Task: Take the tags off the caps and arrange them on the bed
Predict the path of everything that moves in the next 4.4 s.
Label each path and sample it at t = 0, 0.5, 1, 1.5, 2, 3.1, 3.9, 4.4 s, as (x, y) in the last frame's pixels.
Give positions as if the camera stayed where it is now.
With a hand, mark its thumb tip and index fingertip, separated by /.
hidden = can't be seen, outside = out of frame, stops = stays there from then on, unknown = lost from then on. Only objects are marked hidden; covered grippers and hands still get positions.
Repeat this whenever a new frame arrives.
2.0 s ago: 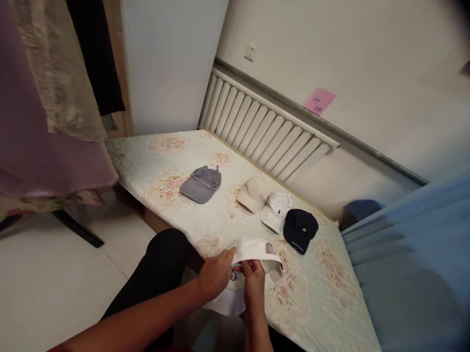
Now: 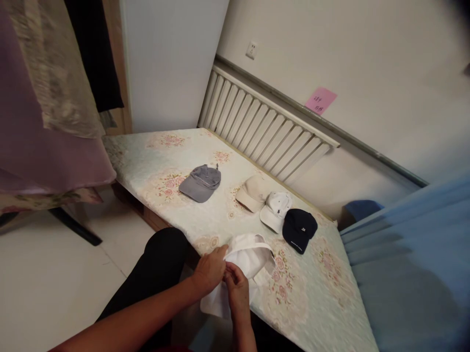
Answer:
white cap with black CK logo: (240, 266) (240, 267) (240, 267) (240, 267) (241, 267) (244, 267) (253, 252) (252, 249)
left hand: (221, 262)/(227, 247) (221, 261)/(227, 246) (221, 260)/(226, 246) (220, 261)/(226, 247) (221, 261)/(227, 246) (230, 259)/(237, 245) (241, 235)/(248, 226) (240, 234)/(245, 227)
right hand: (225, 272)/(223, 263) (225, 272)/(223, 264) (225, 273)/(223, 264) (226, 274)/(223, 265) (227, 273)/(226, 260) (240, 263)/(240, 255) (278, 241)/(285, 234) (242, 243)/(242, 236)

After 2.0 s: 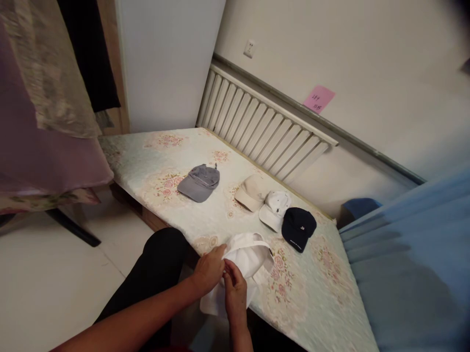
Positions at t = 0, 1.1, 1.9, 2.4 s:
white cap with black CK logo: (240, 266) (243, 266) (253, 251) (251, 249)
left hand: (220, 260)/(226, 246) (229, 258)/(236, 244) (240, 234)/(247, 225) (239, 233)/(244, 227)
right hand: (226, 272)/(225, 260) (239, 262)/(239, 255) (277, 239)/(284, 233) (241, 242)/(241, 235)

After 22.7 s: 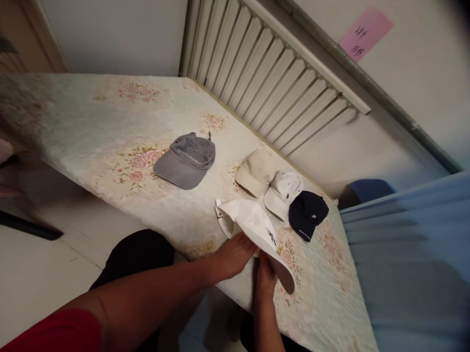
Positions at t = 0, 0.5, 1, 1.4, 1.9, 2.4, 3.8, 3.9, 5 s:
white cap with black CK logo: hidden hidden (265, 239) (274, 236) (271, 234) (270, 233) (256, 248) stops

